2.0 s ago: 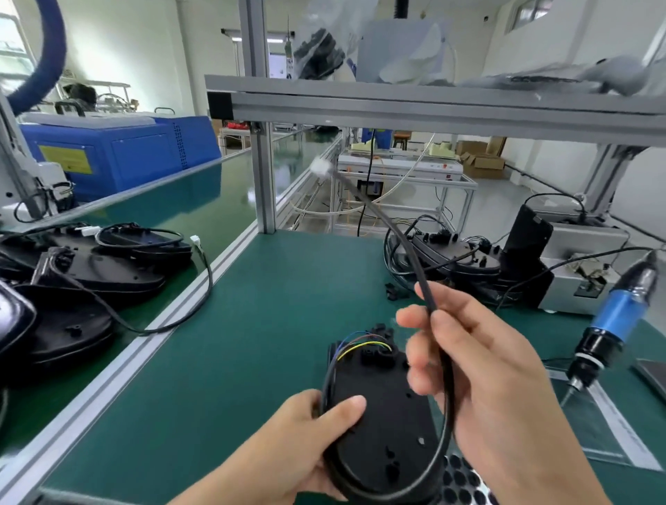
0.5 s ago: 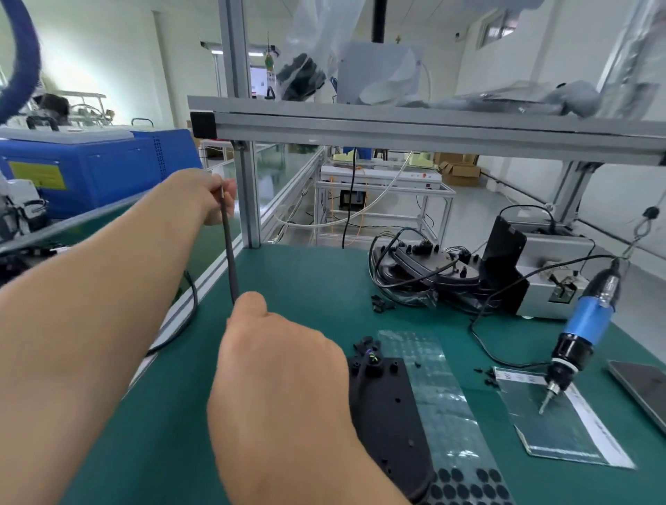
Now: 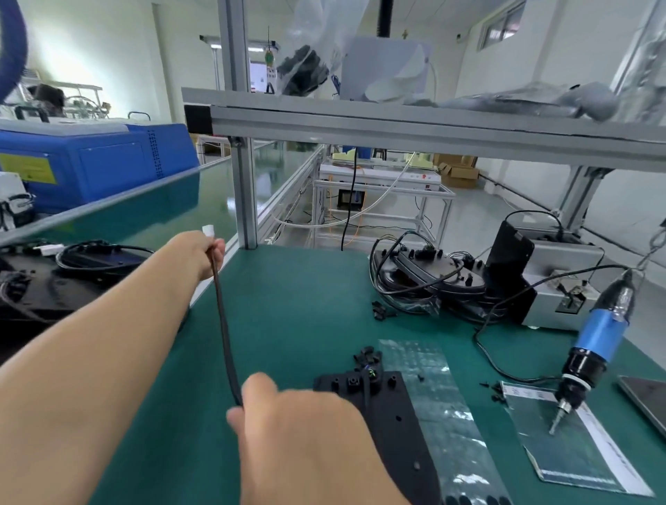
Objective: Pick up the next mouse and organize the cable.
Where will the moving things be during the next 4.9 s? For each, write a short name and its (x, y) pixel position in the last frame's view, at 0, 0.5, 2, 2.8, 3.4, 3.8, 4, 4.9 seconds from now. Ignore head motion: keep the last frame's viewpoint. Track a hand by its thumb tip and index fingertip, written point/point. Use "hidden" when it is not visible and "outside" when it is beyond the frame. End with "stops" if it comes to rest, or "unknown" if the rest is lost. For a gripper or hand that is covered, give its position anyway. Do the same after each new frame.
black cable with white connector: hidden (206, 369) (232, 392) (232, 392) (220, 418) (223, 391) (225, 387) (215, 401)
small black cable clamp: hidden hidden (379, 351) (357, 359) (369, 389) (373, 389) (374, 389) (383, 405)

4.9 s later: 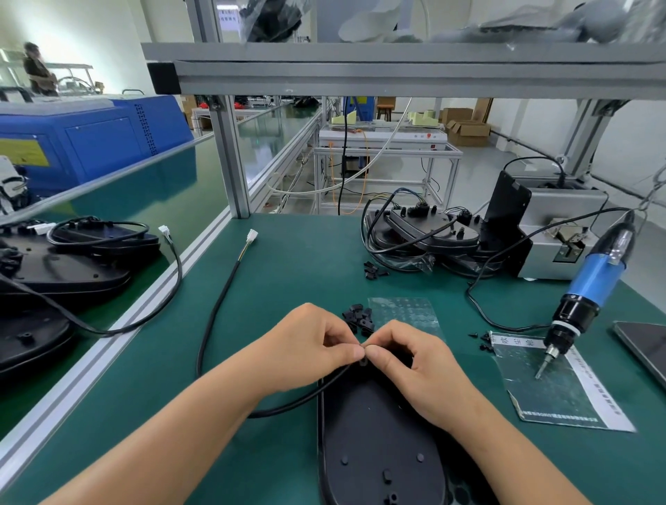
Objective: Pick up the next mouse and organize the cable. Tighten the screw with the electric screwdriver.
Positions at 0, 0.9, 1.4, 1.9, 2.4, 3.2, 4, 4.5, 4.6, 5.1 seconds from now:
black cable with white connector: (200, 359) (225, 330) stops
blue electric screwdriver: (592, 283) (592, 283) (592, 283) (613, 267) (597, 262) (521, 214) (499, 212) (494, 218) (492, 219) (453, 189)
small black screw: hidden hidden hidden hidden (478, 334) (398, 340) (362, 339) (364, 338) (364, 340) (368, 332)
left hand: (365, 348)/(363, 357) (348, 347)/(363, 345) (348, 341)/(359, 334) (479, 338)/(476, 321) (477, 331)/(481, 331) (391, 346)/(395, 344) (364, 347)/(374, 347) (357, 346)/(364, 345) (356, 345)/(365, 345) (361, 335)/(376, 337)
right hand: (366, 350)/(364, 353) (363, 346)/(362, 346) (399, 309)/(395, 309) (596, 277)/(585, 277) (584, 258)/(562, 262) (519, 219)/(482, 214) (460, 205)/(472, 197) (453, 212)/(469, 201) (449, 213)/(468, 201) (464, 157)/(416, 150)

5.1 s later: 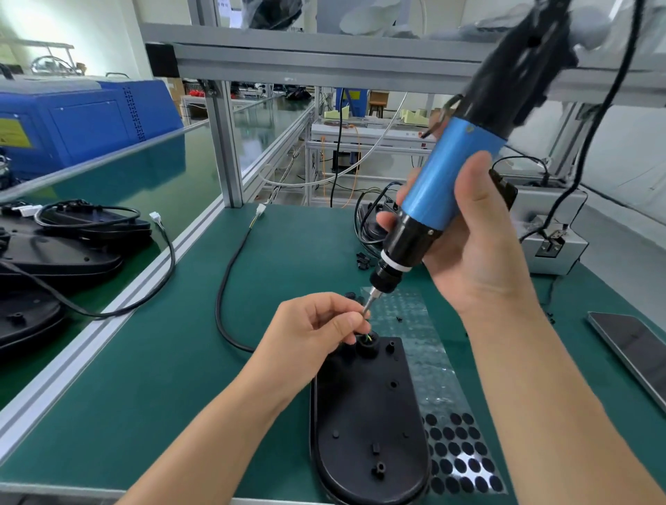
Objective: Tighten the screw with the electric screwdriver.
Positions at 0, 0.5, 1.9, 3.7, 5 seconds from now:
blue electric screwdriver: (453, 172) (460, 175) (375, 199) hidden hidden
small black cable clamp: (349, 342) (349, 342) (354, 347) (367, 336) hidden
small black screw: (363, 314) (361, 314) (344, 331) hidden hidden
left hand: (356, 318)/(371, 318) (343, 298)/(351, 307) (349, 331)/(349, 333) unknown
right hand: (463, 145)/(416, 139) (441, 145)/(425, 136) (349, 191)/(347, 173) unknown

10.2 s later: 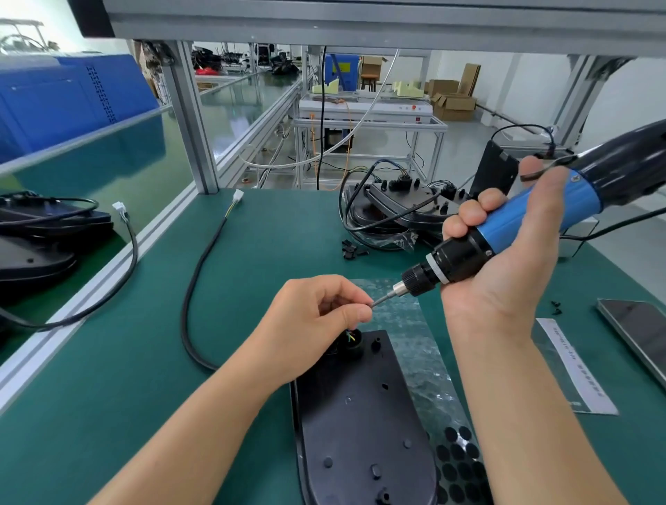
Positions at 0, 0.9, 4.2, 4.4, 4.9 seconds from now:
blue electric screwdriver: hidden (435, 189) (398, 208) (382, 213) (319, 206)
left hand: (366, 310)/(372, 308) (326, 336)/(322, 342) (330, 334)/(322, 342) stops

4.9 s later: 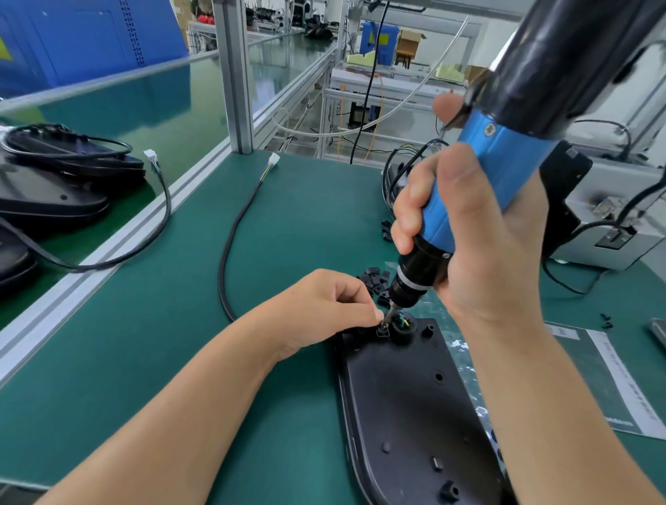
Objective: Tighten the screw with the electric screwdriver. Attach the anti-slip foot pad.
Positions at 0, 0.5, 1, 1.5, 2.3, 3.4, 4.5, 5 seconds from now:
blue electric screwdriver: (494, 167) (483, 165) (496, 170) (631, 224) (646, 274) stops
clear sheet of black foot pads: (464, 370) (464, 370) (464, 370) (464, 370) (463, 369) (458, 364) (439, 317) (439, 317)
small black cable clamp: (382, 330) (381, 332) (382, 331) (327, 306) stops
round black foot pad: hidden hidden hidden hidden hidden (491, 386) (378, 350) (372, 348)
left hand: (380, 317)/(366, 324) (375, 317)/(370, 324) (381, 317)/(372, 324) (325, 294)/(326, 299) (483, 455)/(442, 375) (478, 386)/(436, 389) (316, 285)/(335, 277) (316, 285)/(335, 279)
right hand: (434, 127)/(428, 107) (430, 156)/(409, 129) (451, 153)/(430, 105) (612, 192)/(603, 205) (473, 435)/(461, 389) (496, 389)/(514, 396) (374, 346)/(377, 352) (369, 343)/(369, 352)

